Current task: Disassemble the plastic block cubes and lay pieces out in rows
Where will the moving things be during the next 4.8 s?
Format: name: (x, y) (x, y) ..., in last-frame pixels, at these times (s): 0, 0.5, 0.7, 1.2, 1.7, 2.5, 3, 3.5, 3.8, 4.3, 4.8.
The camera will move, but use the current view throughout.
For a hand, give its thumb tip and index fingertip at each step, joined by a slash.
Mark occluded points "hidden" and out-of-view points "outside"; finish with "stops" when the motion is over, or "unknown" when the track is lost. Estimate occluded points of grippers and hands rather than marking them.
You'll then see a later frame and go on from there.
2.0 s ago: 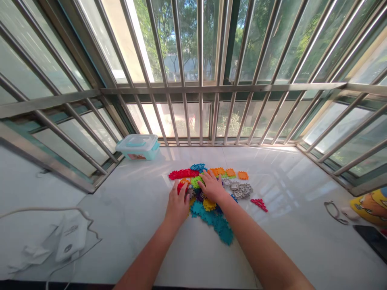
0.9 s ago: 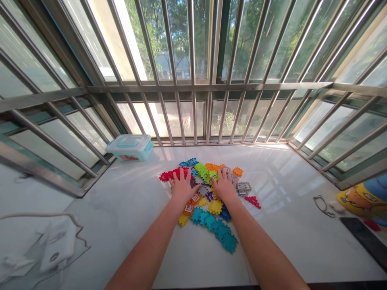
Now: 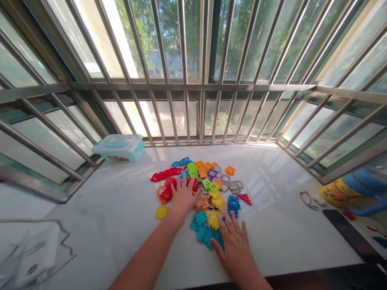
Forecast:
pile of colorful plastic tiles: (201, 193) (197, 192) (193, 194) (184, 193) (178, 187) (167, 182) (162, 180) (159, 178) (148, 181) (147, 182) (140, 187)
left hand: (200, 189)/(192, 177) (172, 190)/(166, 181) (175, 205)/(169, 193) (181, 265)/(182, 233) (191, 217)/(188, 200) (149, 212)/(135, 198) (173, 234)/(180, 216) (154, 208)/(157, 196) (164, 217)/(171, 203) (162, 215)/(168, 202) (165, 217)/(167, 202)
right hand: (215, 235)/(219, 213) (226, 192)/(233, 183) (218, 182)/(226, 174) (195, 177)/(202, 168) (190, 205)/(196, 187) (159, 195)/(169, 181) (226, 170)/(232, 164) (197, 166)/(204, 162) (174, 173)/(181, 168) (191, 153)/(193, 149) (164, 165)/(168, 159)

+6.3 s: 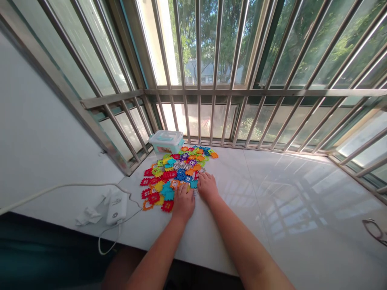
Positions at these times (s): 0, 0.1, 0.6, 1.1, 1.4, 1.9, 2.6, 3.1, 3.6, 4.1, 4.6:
gray square frame tile: (202, 172) (205, 172) (215, 184) (218, 181) (220, 176) stops
left hand: (191, 194)/(194, 190) (191, 194)/(194, 190) (193, 195)/(194, 191) (215, 203)/(218, 202) (217, 197)/(218, 199) (217, 201)/(216, 202) (216, 197)/(216, 199) (211, 176)/(212, 180) (209, 175)/(205, 170) (207, 174)/(204, 169) (206, 175)/(202, 168)
right hand: (199, 181)/(197, 174) (202, 182)/(201, 174) (214, 190)/(215, 187) (221, 185)/(220, 184) (221, 185)/(220, 181) (219, 186)/(221, 184) (219, 186)/(220, 180) (224, 184)/(224, 176) (231, 175)/(229, 177) stops

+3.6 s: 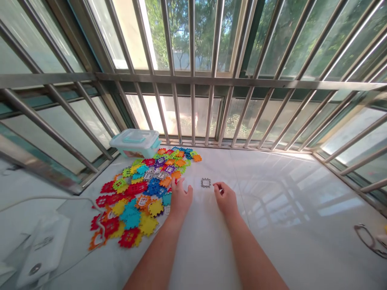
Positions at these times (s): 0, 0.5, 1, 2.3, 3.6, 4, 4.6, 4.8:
orange square tile: (176, 175) (176, 175) (176, 175) (210, 182) (219, 182) stops
left hand: (189, 186)/(185, 179) (188, 185)/(184, 178) (186, 185)/(182, 177) (207, 197)/(212, 186) (202, 193)/(206, 186) (184, 187)/(184, 180) (188, 189)/(187, 186) (188, 188)/(186, 185)

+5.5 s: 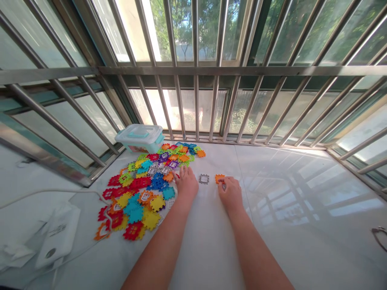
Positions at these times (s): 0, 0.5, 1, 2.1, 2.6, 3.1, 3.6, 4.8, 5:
gray square frame tile: (204, 179) (207, 178) (215, 176) stops
orange square tile: (220, 179) (224, 177) (224, 177) (226, 180) (231, 181) (229, 179) (228, 178) (230, 175) (232, 177)
lime green square tile: (184, 167) (194, 177) (202, 178) (202, 178) (199, 177) (200, 176) stops
left hand: (192, 177)/(191, 167) (193, 188)/(197, 179) (200, 185)/(203, 182) (204, 186)/(204, 183) (192, 184)/(201, 178) (195, 185)/(203, 181) (200, 185)/(206, 181) stops
right hand: (221, 183)/(218, 181) (210, 188)/(208, 181) (217, 184)/(217, 178) (225, 184)/(224, 178) (243, 180)/(242, 175) (221, 185)/(216, 179) (230, 182)/(224, 179) (231, 183)/(224, 179) (236, 185)/(228, 181)

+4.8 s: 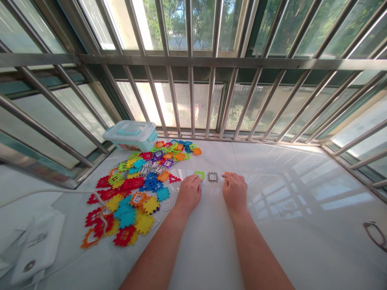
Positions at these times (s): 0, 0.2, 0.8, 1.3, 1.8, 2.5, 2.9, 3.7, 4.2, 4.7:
purple square frame tile: hidden hidden (168, 164) (168, 164) (168, 163) (210, 177) (228, 171) (242, 178) (243, 178) (245, 179)
blue square tile: hidden hidden hidden hidden hidden (149, 178) (149, 178) (149, 178) (150, 176) (206, 179)
gray square frame tile: hidden hidden hidden hidden hidden (209, 191) (185, 178) (179, 169) stops
left hand: (198, 185)/(203, 181) (198, 185)/(203, 181) (183, 178)/(178, 173) (182, 175)/(174, 168) (178, 173)/(172, 164) (206, 187)/(206, 183) (192, 177)/(194, 177) (176, 179)/(175, 171) (155, 182)/(153, 175) (201, 187)/(211, 189)
right hand: (228, 182)/(221, 177) (233, 184)/(225, 179) (233, 182)/(226, 178) (228, 180)/(223, 177) (228, 179)/(223, 175) (211, 180)/(212, 176) (229, 172)/(231, 171) (244, 182)/(242, 178) (246, 179)/(243, 176) (223, 177)/(218, 173)

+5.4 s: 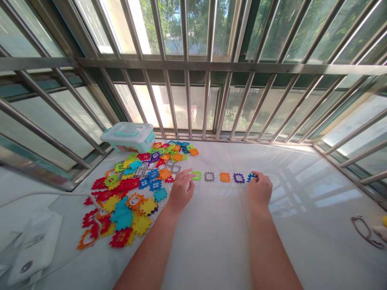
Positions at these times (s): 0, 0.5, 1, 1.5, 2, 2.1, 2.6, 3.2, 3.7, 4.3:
right hand: (256, 179)/(251, 173) (256, 182)/(250, 178) (230, 180)/(222, 174) (217, 187)/(209, 180) (228, 182)/(222, 178) (227, 182)/(220, 177) (234, 179)/(230, 175) (214, 188)/(208, 181) (227, 179)/(223, 177) (222, 182)/(217, 180)

